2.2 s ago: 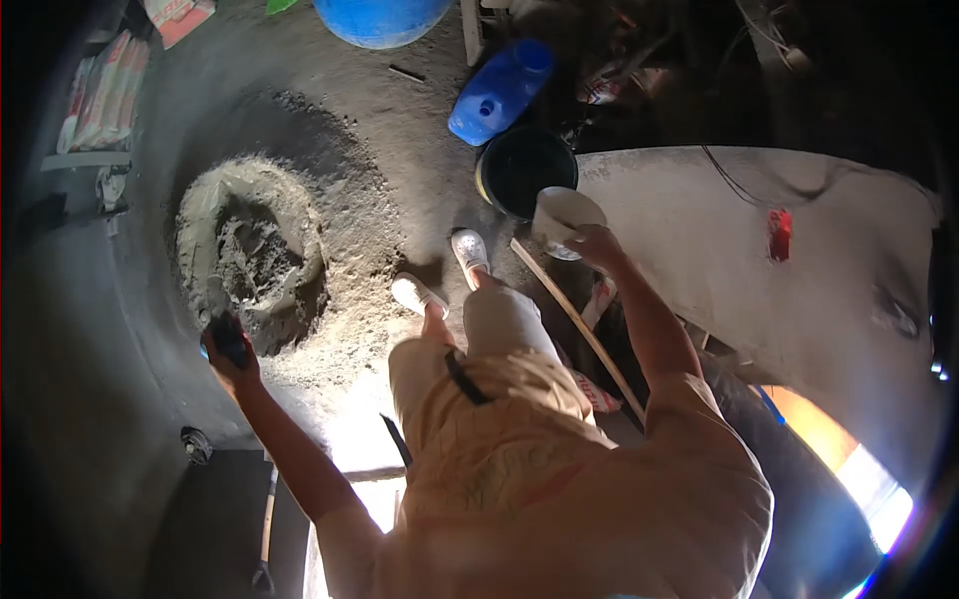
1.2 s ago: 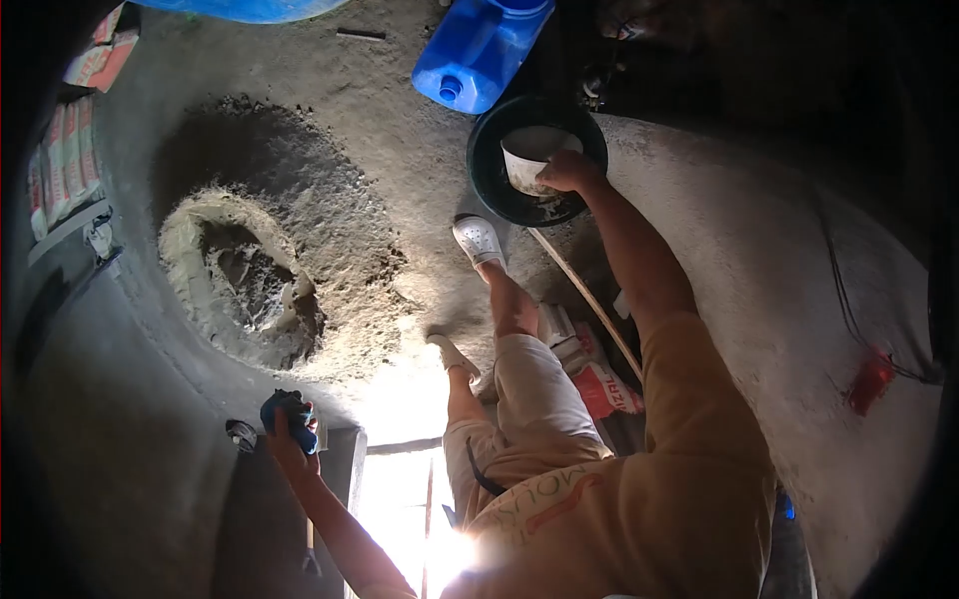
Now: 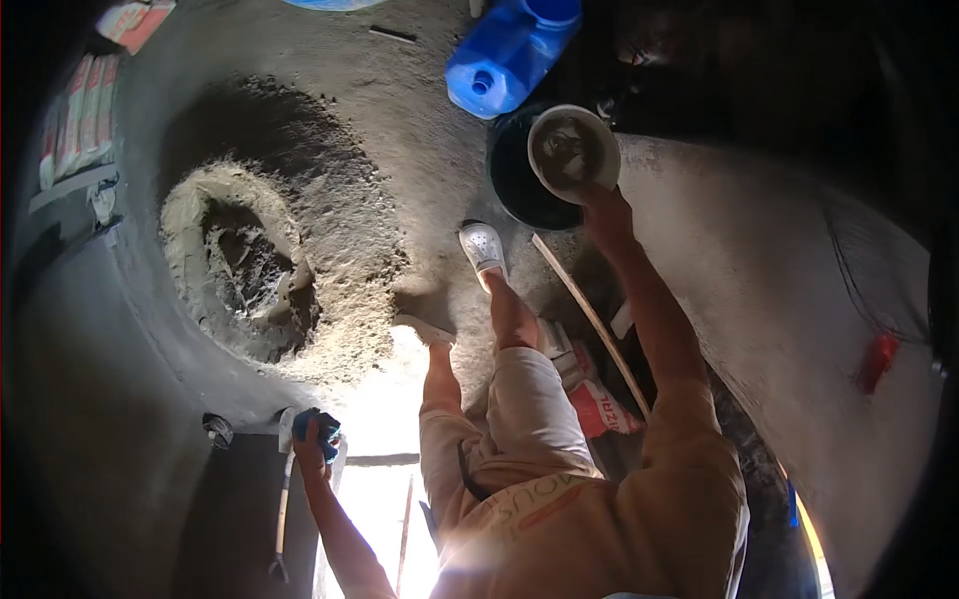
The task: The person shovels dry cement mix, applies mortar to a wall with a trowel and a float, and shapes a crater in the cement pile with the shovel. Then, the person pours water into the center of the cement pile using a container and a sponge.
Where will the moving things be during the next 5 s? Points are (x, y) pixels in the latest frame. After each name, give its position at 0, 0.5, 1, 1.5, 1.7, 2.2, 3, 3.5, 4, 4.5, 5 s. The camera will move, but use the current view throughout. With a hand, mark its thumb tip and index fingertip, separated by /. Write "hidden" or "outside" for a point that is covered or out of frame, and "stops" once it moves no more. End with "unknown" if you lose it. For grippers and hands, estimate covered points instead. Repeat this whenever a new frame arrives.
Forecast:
white plastic container: (572, 153) (368, 216) (194, 378) (191, 428) (191, 438) (186, 454) (237, 325) (556, 188) (547, 169) (544, 151) (567, 167)
blue cloth-like sponge: (316, 431) (343, 493) (397, 519) (415, 509) (419, 507) (420, 506) (380, 516) (372, 567) (370, 551) (372, 542) (357, 526)
left hand: (313, 419)/(311, 413) (339, 487)/(336, 483) (389, 513)/(393, 511) (406, 506)/(411, 503) (410, 505)/(416, 501) (410, 504)/(418, 500) (371, 511)/(370, 508) (362, 558)/(367, 556) (369, 536)/(377, 537) (373, 527)/(371, 529) (361, 515)/(345, 511)
right hand: (588, 202)/(584, 194) (420, 268)/(408, 261) (218, 384)/(215, 384) (196, 430)/(191, 424) (193, 442)/(186, 433) (186, 465)/(171, 443) (278, 353)/(275, 341) (564, 204)/(562, 190) (554, 176)/(553, 167) (555, 184)/(555, 184) (581, 209)/(574, 201)

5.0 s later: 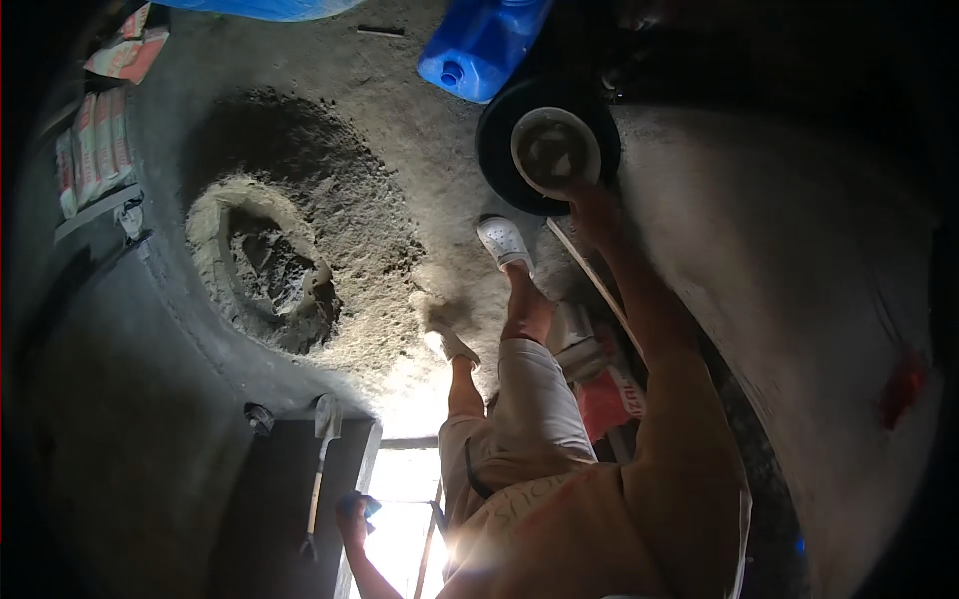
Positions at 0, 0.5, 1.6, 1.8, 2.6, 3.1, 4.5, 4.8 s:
white plastic container: (554, 151) (496, 174) (217, 404) (218, 406) (214, 429) (197, 426) (534, 153) (528, 140)
blue cloth-like sponge: (360, 511) (374, 501) (433, 508) (424, 502) (426, 494) (412, 496) (364, 494) (369, 488)
left hand: (363, 501)/(351, 496) (372, 494)/(366, 486) (424, 504)/(430, 500) (416, 499)/(422, 496) (416, 491)/(422, 486) (404, 492)/(407, 488) (365, 485)/(358, 481) (368, 478)/(372, 482)
right hand: (573, 196)/(565, 188) (549, 239)/(540, 228) (226, 409)/(221, 402) (222, 412)/(216, 402) (214, 439)/(203, 417) (207, 435)/(195, 420) (541, 163)/(544, 157) (540, 167)/(543, 163)

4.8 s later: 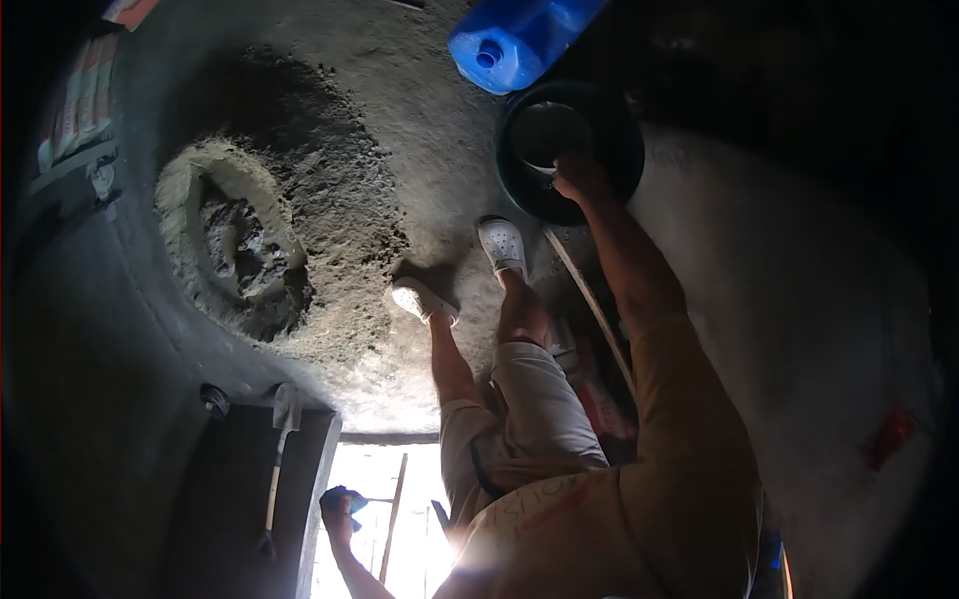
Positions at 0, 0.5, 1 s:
white plastic container: (551, 142) (558, 151) (592, 179)
right hand: (561, 173)/(563, 169) (572, 194)/(570, 191) (625, 246)/(614, 227)

